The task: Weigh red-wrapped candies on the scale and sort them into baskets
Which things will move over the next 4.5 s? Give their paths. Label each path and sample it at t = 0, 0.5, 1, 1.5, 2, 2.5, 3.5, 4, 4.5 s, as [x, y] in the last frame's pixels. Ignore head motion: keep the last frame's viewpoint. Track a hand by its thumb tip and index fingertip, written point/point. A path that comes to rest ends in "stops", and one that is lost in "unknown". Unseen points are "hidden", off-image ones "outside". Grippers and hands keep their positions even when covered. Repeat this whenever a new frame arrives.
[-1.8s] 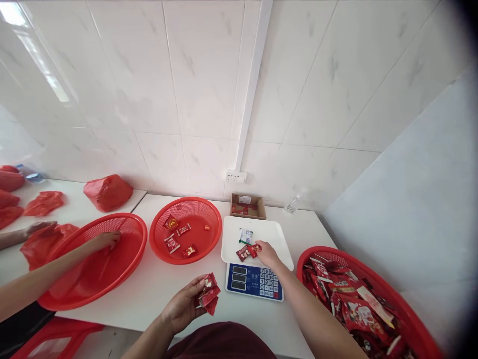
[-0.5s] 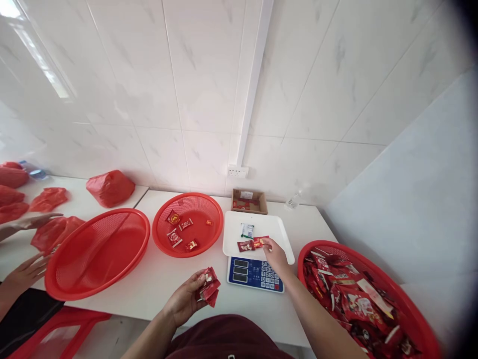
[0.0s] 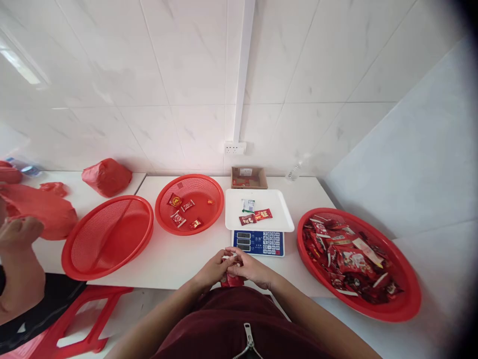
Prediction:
red plastic mesh basket: [109, 236] [109, 236] [109, 236] [109, 236] [109, 236] [109, 236] [108, 236] [107, 236] [130, 206]
red plastic mesh basket: [190, 204] [190, 204] [190, 204] [190, 204] [190, 204] [190, 204] [190, 204] [191, 229] [180, 250]
red and gold candy packet: [263, 214] [263, 214] [263, 214] [263, 214] [255, 210] stops
small red candy packet: hidden [232, 265] [235, 209] stops
pinkish-red square candy packet: [232, 267] [250, 277] [266, 280] [275, 280] [278, 278] [263, 266] [308, 251] stops
left hand: [235, 255]/[235, 256] [231, 258]/[228, 247] [244, 217]/[239, 206] [264, 223]/[265, 210] [258, 217]/[255, 206] [262, 256]/[261, 243] [169, 218]/[149, 212] [160, 221]/[149, 212] [157, 221]/[160, 209]
right hand: [226, 269]/[224, 250] [252, 269]/[251, 268] [265, 269]/[266, 271] [277, 269]/[278, 273] [280, 268]/[281, 271] [267, 255]/[266, 255] [310, 243]/[314, 244] [308, 243]/[310, 247] [307, 243]/[310, 248]

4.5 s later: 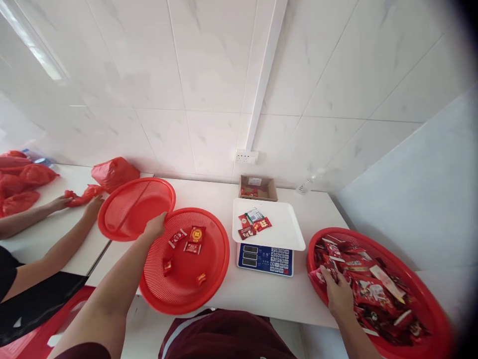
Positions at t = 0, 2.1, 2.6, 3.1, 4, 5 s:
red plastic mesh basket: [137, 208] [194, 202] stops
red plastic mesh basket: [184, 260] [138, 246] stops
white and green candy packet: [254, 215] [254, 215] [260, 215] [213, 194] [196, 216] [196, 216]
red and gold candy packet: [262, 224] [262, 224] [265, 220] [218, 194] [205, 221] [205, 221]
pinkish-red square candy packet: [317, 276] [317, 277] [318, 277] [318, 277] [253, 217] [253, 217]
left hand: [162, 225]/[166, 213] [229, 199]/[225, 190] [269, 223]/[268, 216] [224, 195]/[216, 189] [208, 243]/[207, 231] [256, 271]/[256, 259]

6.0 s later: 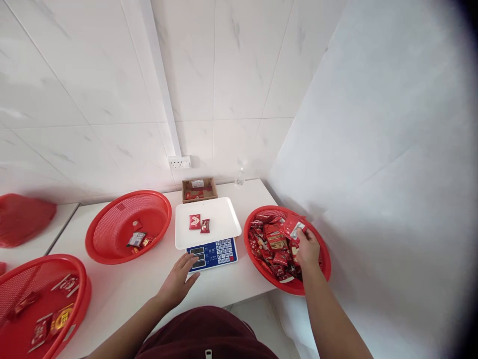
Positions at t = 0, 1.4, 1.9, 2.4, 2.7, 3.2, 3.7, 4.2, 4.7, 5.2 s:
red snack packet with white label: hidden [162, 271] [164, 273] [166, 273] [165, 273] [160, 274] [156, 278] [186, 283] [167, 282] [176, 278]
plain red snack packet: hidden [170, 257] [172, 258] [174, 259] [173, 259] [168, 259] [164, 262] [196, 263] [222, 256] [200, 220]
red patterned candy packet: hidden hidden hidden [279, 225] [280, 227] [213, 217] [200, 209] stops
red and yellow snack packet: hidden hidden hidden hidden hidden [215, 225] [229, 224] hidden hidden hidden
left hand: [196, 273]/[199, 260] [165, 254]/[173, 252] [168, 256]/[176, 254] [170, 254]/[178, 254] [167, 256]/[176, 254] [158, 255]/[167, 256] [153, 259]/[161, 259] [183, 255]/[188, 256] [161, 265]/[165, 269] [160, 269]/[164, 260]

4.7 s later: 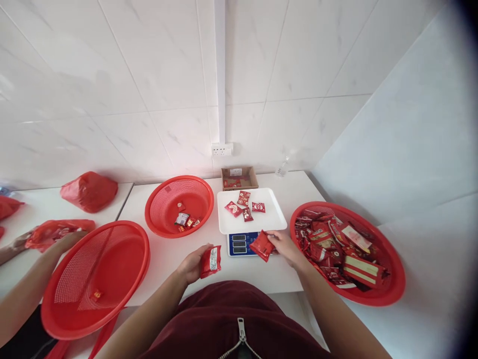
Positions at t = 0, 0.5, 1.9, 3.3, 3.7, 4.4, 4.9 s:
red plastic mesh basket: [179, 206] [179, 206] [179, 206] [171, 238] [157, 273] [112, 267] [112, 267]
red plastic mesh basket: [96, 279] [96, 279] [96, 279] [86, 250] [133, 203] [168, 199] [182, 208]
red snack packet with white label: [211, 260] [219, 258] [316, 240] hidden hidden hidden hidden
plain red snack packet: [262, 245] [239, 207] [239, 207] [239, 207] [239, 207] [239, 207] [247, 206]
left hand: [212, 245]/[216, 249] [213, 249]/[215, 242] [218, 253]/[217, 250] [141, 233]/[137, 226] [134, 235]/[145, 222] [152, 229]/[166, 225] [159, 243]/[175, 236]
right hand: [266, 236]/[262, 233] [261, 227]/[260, 221] [286, 244]/[286, 235] [287, 245]/[284, 241] [286, 246]/[284, 242] [239, 217]/[241, 203] [252, 208]/[248, 200]

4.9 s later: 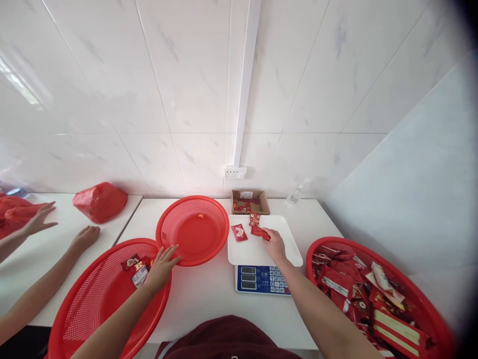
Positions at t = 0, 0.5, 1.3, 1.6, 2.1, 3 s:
pinkish-red square candy packet: [239, 232] [239, 232] [231, 219] [209, 217] stops
small dark red candy: [265, 236] [191, 254] hidden hidden hidden hidden
red candy with white lettering: [266, 234] [207, 240] stops
plain red snack packet: [258, 232] [192, 241] stops
left hand: [163, 267]/[181, 259] [182, 268]/[193, 260] [194, 271]/[196, 258] [198, 269]/[198, 256] [219, 274]/[220, 261] [192, 308]/[195, 290]
right hand: [265, 237]/[260, 227] [235, 228]/[243, 215] [233, 227]/[232, 222] [288, 244]/[291, 233] [342, 298]/[343, 276] unknown

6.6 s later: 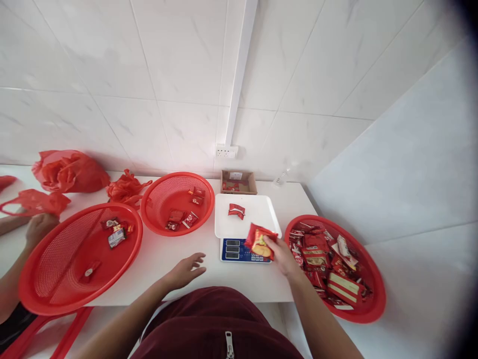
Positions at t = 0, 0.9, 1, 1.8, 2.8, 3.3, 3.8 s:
red packet with biscuit picture: [261, 241] [200, 258] [202, 258] [203, 258] [202, 257] [196, 258] [200, 257]
left hand: [205, 269]/[206, 256] [201, 249]/[202, 246] [202, 249]/[203, 246] [205, 249]/[206, 246] [203, 248]/[205, 245] [197, 249]/[199, 246] [201, 249]/[204, 245]

